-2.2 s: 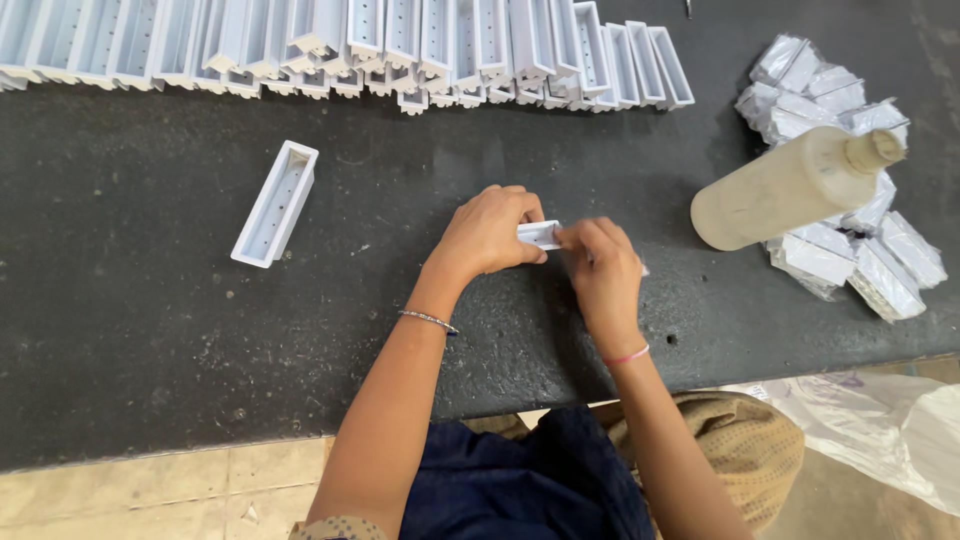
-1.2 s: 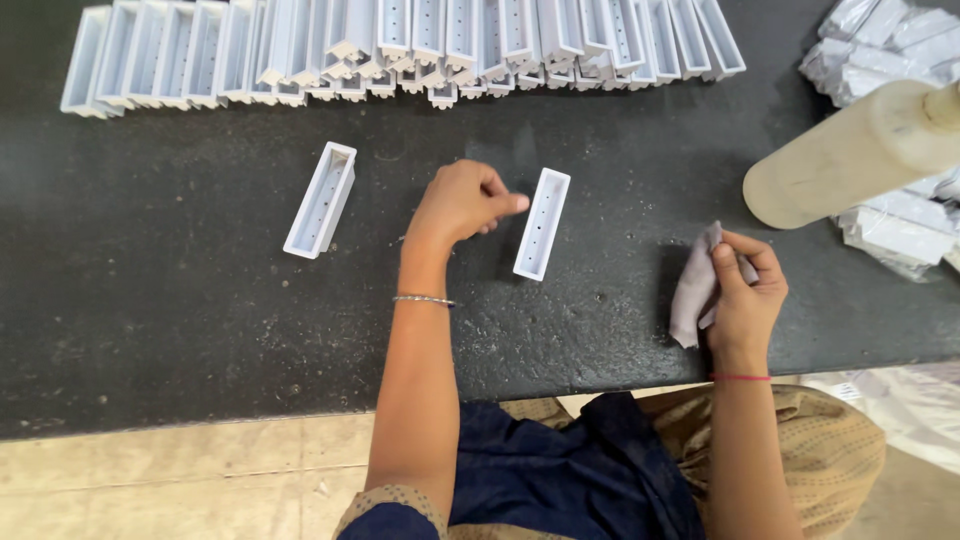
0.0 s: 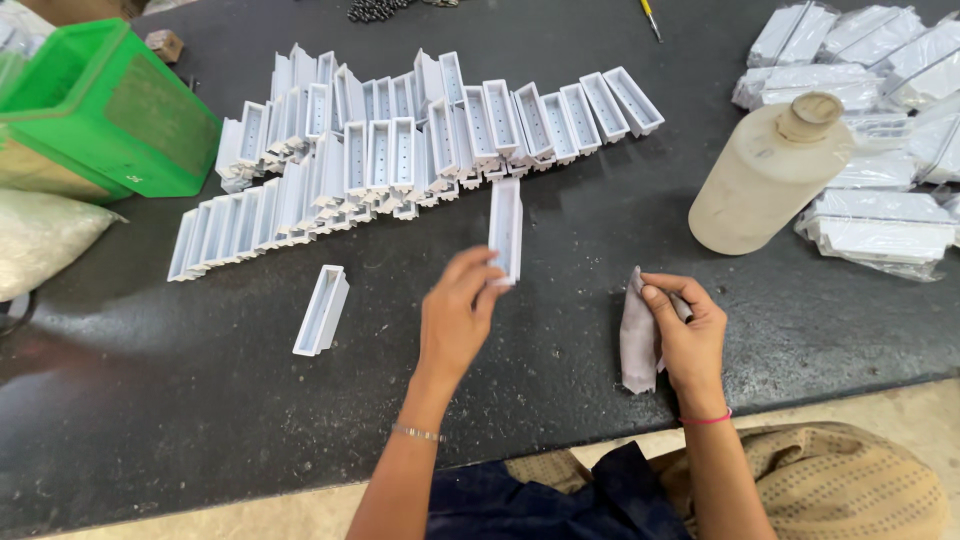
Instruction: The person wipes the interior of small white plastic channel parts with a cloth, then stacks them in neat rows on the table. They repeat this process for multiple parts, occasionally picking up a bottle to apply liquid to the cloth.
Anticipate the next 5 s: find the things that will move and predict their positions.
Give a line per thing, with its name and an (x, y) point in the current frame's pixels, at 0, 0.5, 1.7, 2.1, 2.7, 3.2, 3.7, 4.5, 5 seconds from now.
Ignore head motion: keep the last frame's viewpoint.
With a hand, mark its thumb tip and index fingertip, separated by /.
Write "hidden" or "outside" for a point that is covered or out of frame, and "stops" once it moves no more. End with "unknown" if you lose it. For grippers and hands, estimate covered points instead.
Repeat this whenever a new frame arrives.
white plastic channel part: (506, 229) (438, 112) (429, 118) (433, 138) stops
white plastic channel part: (321, 309) (321, 309) (321, 309) (321, 309) (321, 309) (370, 303) (489, 282) stops
pale mauve cloth: (641, 333) (638, 332) (636, 332) (638, 333) (649, 330) (647, 333) (873, 182) (832, 144) outside
translucent plastic bottle: (765, 177) (765, 177) (765, 177) (765, 177) (765, 177) (765, 177) (765, 177) (752, 178) (932, 297)
left hand: (496, 285)/(494, 274) (444, 149)/(438, 140) (428, 153)/(419, 145) (436, 170)/(423, 162) (357, 217)/(350, 207) (371, 293)/(363, 290) (468, 230)/(458, 215) (458, 236)/(454, 224) (460, 239)/(455, 225)
right hand: (647, 290)/(647, 279) (644, 288)/(644, 277) (644, 289)/(643, 276) (646, 290)/(645, 277) (658, 286)/(660, 276) (657, 288)/(660, 277) (896, 112)/(918, 108) (777, 123)/(813, 100) outside

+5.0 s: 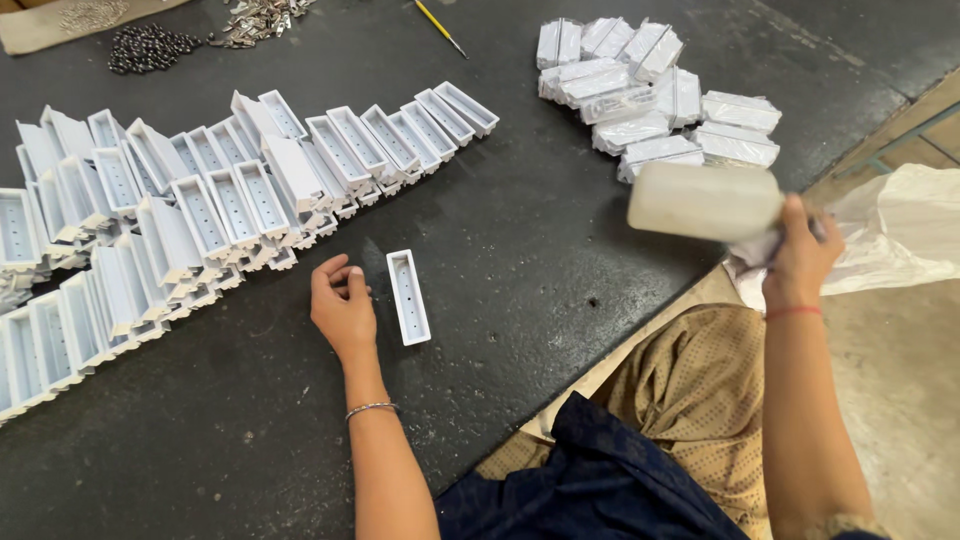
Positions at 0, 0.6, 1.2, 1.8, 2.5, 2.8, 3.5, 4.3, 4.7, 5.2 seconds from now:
white plastic channel part: (408, 297) (408, 297) (408, 297) (410, 296) (415, 296) (416, 296) (424, 311) stops
pale mauve cloth: (762, 245) (623, 121) (540, 236) (445, 288) (470, 349) (446, 291) (533, 346) (478, 311) (482, 312) (506, 313)
translucent plastic bottle: (708, 202) (591, 162) (604, 155) stops
left hand: (355, 270)/(343, 258) (359, 270)/(348, 258) (375, 258)/(374, 257) (396, 256)/(394, 255) (398, 258)/(401, 258) (397, 258)/(398, 257) (441, 286)/(442, 283) (450, 328)/(434, 305) (451, 328)/(433, 305) (446, 326)/(447, 298)
right hand: (788, 199)/(789, 202) (607, 109)/(625, 101) (527, 210)/(515, 198) (424, 265)/(416, 252) (460, 326)/(436, 320) (429, 266)/(412, 259) (511, 313)/(504, 309) (458, 292)/(440, 282) (464, 294)/(449, 287) (468, 292)/(460, 282)

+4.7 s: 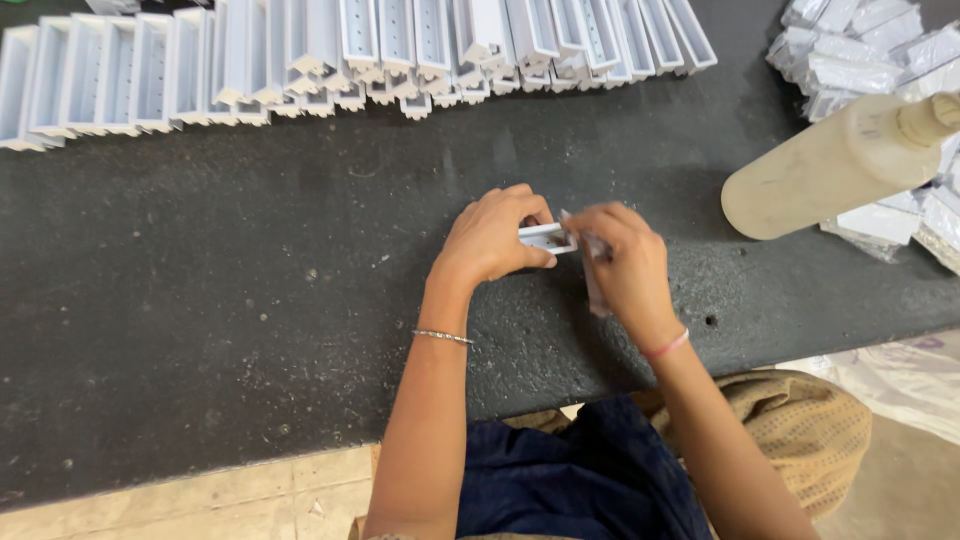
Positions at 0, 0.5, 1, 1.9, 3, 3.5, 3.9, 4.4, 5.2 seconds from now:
white plastic channel part: (531, 240) (539, 236) (544, 212) (547, 210) (566, 217) (576, 216) (557, 217) (552, 215) (546, 214)
pale mauve cloth: (594, 270) (616, 283) (619, 291) (569, 198) (599, 261) (611, 261) (601, 226) (588, 264) (572, 283)
left hand: (549, 267)/(540, 235) (542, 262)/(560, 235) (515, 221)/(561, 201) (524, 157)/(526, 149) (559, 212)/(559, 158) (589, 192)/(577, 169) (560, 163)/(554, 156) (550, 166)/(545, 159) (544, 165)/(542, 158)
right hand: (584, 241)/(573, 225) (586, 240)/(583, 225) (597, 246)/(592, 230) (555, 168)/(543, 154) (605, 214)/(600, 201) (618, 213)/(611, 200) (588, 184)/(584, 159) (585, 238)/(566, 211) (576, 268)/(549, 230)

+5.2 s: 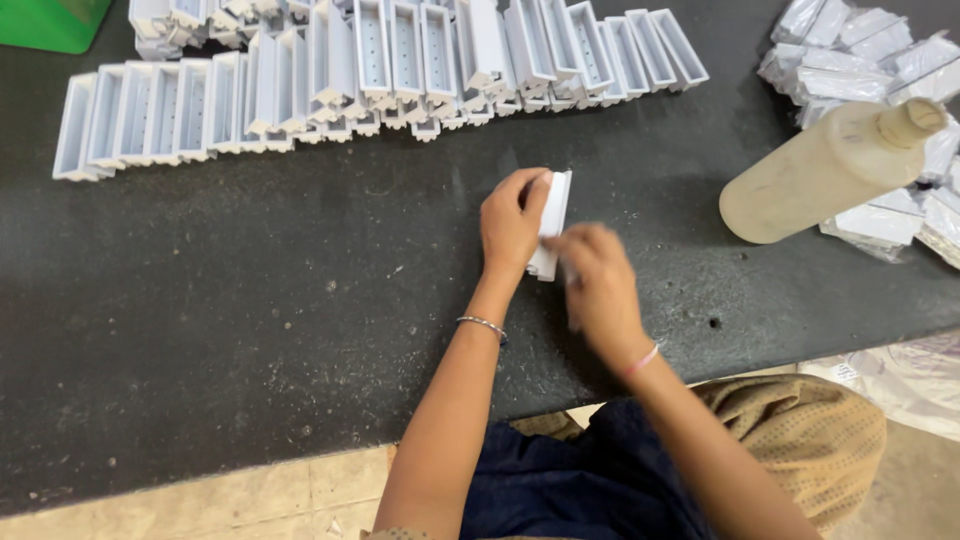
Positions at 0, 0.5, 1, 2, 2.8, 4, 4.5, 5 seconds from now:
white plastic channel part: (549, 225) (521, 199) (528, 205) (511, 207) (532, 193) (450, 25) (440, 32) (440, 32)
pale mauve cloth: (574, 288) (596, 328) (591, 257) (611, 305) (656, 259) stops
left hand: (545, 179)/(543, 173) (486, 156)/(530, 153) (503, 149)/(558, 136) (500, 153)/(541, 139) (506, 163)/(504, 135) (424, 137)/(427, 133) (425, 138)/(428, 133) (352, 154)/(353, 148)
right hand: (578, 275)/(551, 239) (576, 290)/(568, 274) (592, 211)/(590, 192) (611, 270)/(603, 250) (556, 219)/(564, 178) (445, 33)/outside (433, 45)/(460, 14) (428, 156)/(419, 160)

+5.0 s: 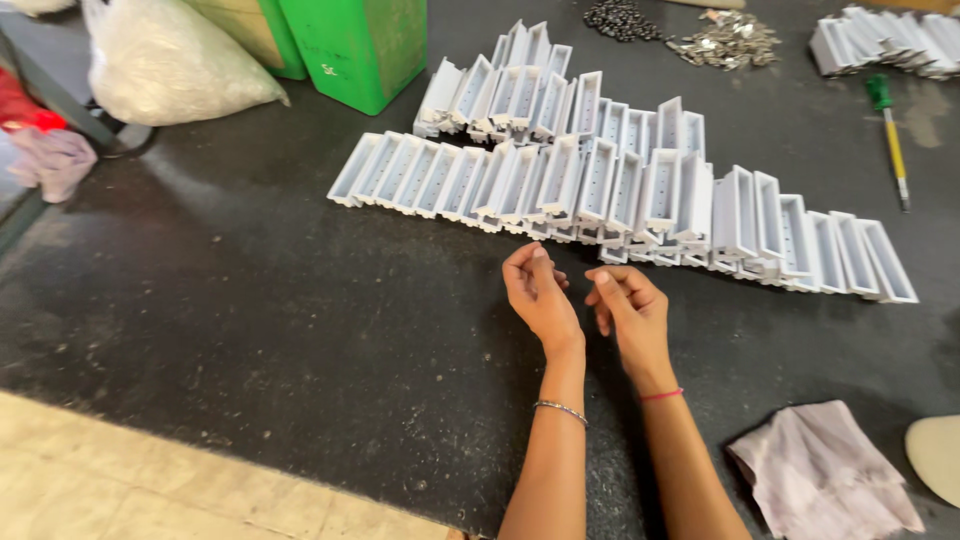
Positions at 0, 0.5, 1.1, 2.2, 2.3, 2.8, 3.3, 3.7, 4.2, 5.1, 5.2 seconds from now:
white plastic channel part: (525, 94) (525, 94) (520, 82) (565, 404) stops
white plastic channel part: (504, 93) (504, 93) (505, 73) (537, 392) stops
white plastic channel part: hidden hidden hidden (494, 86) (494, 86) (467, 82) (462, 85) (460, 84) (475, 168) (402, 296) (412, 303)
white plastic channel part: hidden hidden hidden (492, 98) (492, 98) (492, 98) (490, 89) (489, 91) (512, 176) (450, 330) (450, 330)
left hand: (539, 254)/(540, 249) (501, 84)/(493, 72) (515, 83)/(508, 80) (520, 231)/(502, 236) (494, 136)/(486, 141) (474, 102)/(458, 91) (467, 92)/(470, 91) (469, 85)/(468, 85) (472, 190)/(463, 180) (401, 306)/(394, 298) (416, 309)/(412, 299)
right hand: (603, 279)/(592, 278) (561, 298)/(556, 299) (561, 291)/(557, 293) (572, 282)/(562, 282) (572, 283)/(562, 282) (568, 288)/(558, 289) (567, 286)/(558, 287) (566, 286)/(557, 288) (569, 285)/(561, 287) stops

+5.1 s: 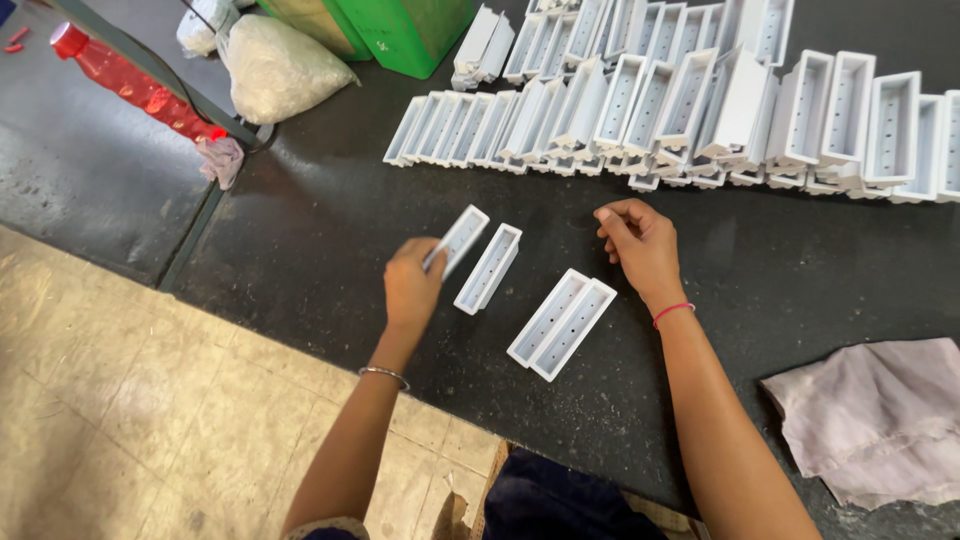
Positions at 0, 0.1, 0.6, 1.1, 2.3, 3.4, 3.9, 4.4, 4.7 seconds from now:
white plastic channel part: (456, 241) (466, 248) (510, 287) (508, 298) stops
white plastic channel part: (487, 268) (487, 268) (530, 301) stops
white plastic channel part: hidden hidden hidden (589, 18) (593, 19) (591, 16) (504, 37) (488, 285) (480, 285)
white plastic channel part: hidden hidden hidden hidden hidden hidden (486, 32) (468, 273) (458, 277)
left hand: (441, 248)/(437, 242) (454, 250)/(452, 242) (495, 298)/(495, 280) (559, 102)/(557, 86) (607, 38)/(596, 23) (576, 11)/(575, 2) (509, 13)/(489, 9) (479, 282)/(467, 275) (485, 229)/(478, 214)

